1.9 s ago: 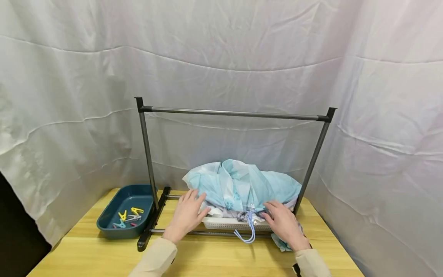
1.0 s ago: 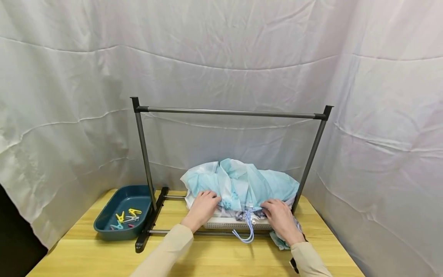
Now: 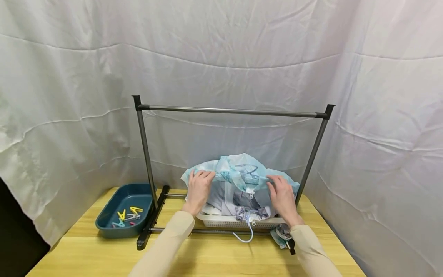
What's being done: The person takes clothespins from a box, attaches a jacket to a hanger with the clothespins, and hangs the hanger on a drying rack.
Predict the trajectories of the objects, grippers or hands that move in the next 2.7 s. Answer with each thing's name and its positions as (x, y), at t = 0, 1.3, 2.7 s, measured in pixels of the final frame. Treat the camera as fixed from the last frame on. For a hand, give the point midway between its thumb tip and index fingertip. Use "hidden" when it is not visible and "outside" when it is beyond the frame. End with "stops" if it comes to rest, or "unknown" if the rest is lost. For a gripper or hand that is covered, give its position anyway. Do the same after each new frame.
left hand: (215, 176) (208, 166) (184, 179)
right hand: (269, 180) (278, 174) (284, 180)

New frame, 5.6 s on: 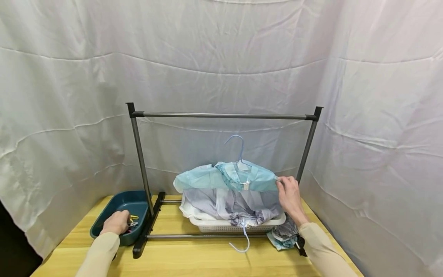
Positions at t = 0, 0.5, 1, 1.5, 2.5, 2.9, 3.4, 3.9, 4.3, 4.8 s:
light blue jacket on hanger: (231, 177) (231, 177) (231, 177) (230, 176) (230, 175) (233, 175) (238, 176) (216, 177) (219, 175) (222, 175)
gray clothespin: (132, 224) (128, 214) (133, 202) (151, 193) (196, 178) (218, 175) (233, 172) (246, 171) (261, 171) hidden
left hand: (129, 224) (131, 210) (133, 201) (153, 193) (198, 181) (219, 176) (237, 173) (250, 172) (263, 173) (266, 172)

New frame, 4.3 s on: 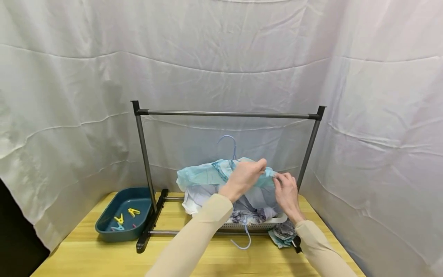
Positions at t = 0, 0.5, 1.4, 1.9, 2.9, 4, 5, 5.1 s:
light blue jacket on hanger: (221, 173) (224, 173) (223, 173) (223, 173) (235, 174) stops
gray clothespin: (262, 169) hidden hidden (264, 169) (268, 169) (275, 165) stops
left hand: (264, 171) (268, 171) (268, 166) (263, 168) (233, 173) (180, 198) (138, 212) (133, 211)
right hand: (274, 178) (275, 178) (275, 179) (275, 179) (280, 180) (285, 179) stops

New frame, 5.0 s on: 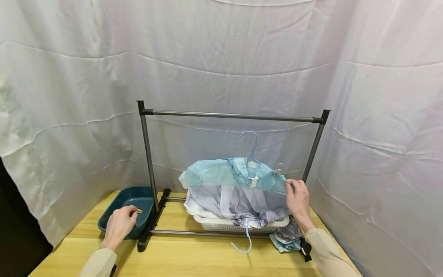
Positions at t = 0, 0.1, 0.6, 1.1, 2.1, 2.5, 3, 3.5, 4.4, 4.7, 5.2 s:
teal clothespin: (121, 225) (121, 225) (121, 225) hidden hidden hidden hidden (135, 205) (152, 198) (157, 197) (168, 184)
left hand: (140, 211) (135, 210) (119, 212) (122, 219) (130, 216) (131, 217) (134, 211) (140, 204) (156, 196) (161, 195) (173, 184)

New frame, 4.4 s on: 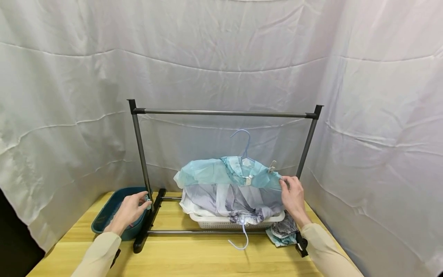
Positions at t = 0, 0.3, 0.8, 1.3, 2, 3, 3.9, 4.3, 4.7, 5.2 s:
light blue jacket on hanger: (232, 172) (232, 172) (232, 172) (232, 172) (233, 173) (232, 173) (232, 172) (232, 172) (238, 165) (246, 158)
gray clothespin: (273, 166) (273, 167) (273, 166) (273, 167) (272, 167) (271, 168) (270, 168) (271, 167) (281, 162) (296, 155)
teal clothespin: (147, 199) (153, 199) (164, 186) (175, 176) (187, 167) (215, 158) (219, 157) (220, 155) (230, 145) (248, 129)
left hand: (151, 197) (157, 195) (168, 184) (179, 176) (191, 168) (218, 157) (221, 159) (217, 154) (209, 182) (211, 215)
right hand: (282, 180) (282, 180) (282, 180) (282, 180) (282, 181) (281, 181) (280, 181) (282, 180) (289, 177) (302, 170)

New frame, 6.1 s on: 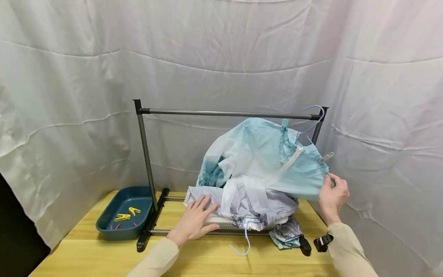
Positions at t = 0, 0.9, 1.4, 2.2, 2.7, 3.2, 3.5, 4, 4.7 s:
lavender jacket on hanger: (244, 202) (244, 202) (244, 205) (243, 205) (241, 195) (237, 189) stops
left hand: (220, 213) (220, 212) (215, 207) (211, 193) (207, 178) (202, 170) (202, 171) (200, 173) (181, 180)
right hand: (330, 175) (332, 178) (300, 187) (278, 202) (281, 194) (278, 183) (277, 183) (277, 184) (281, 185)

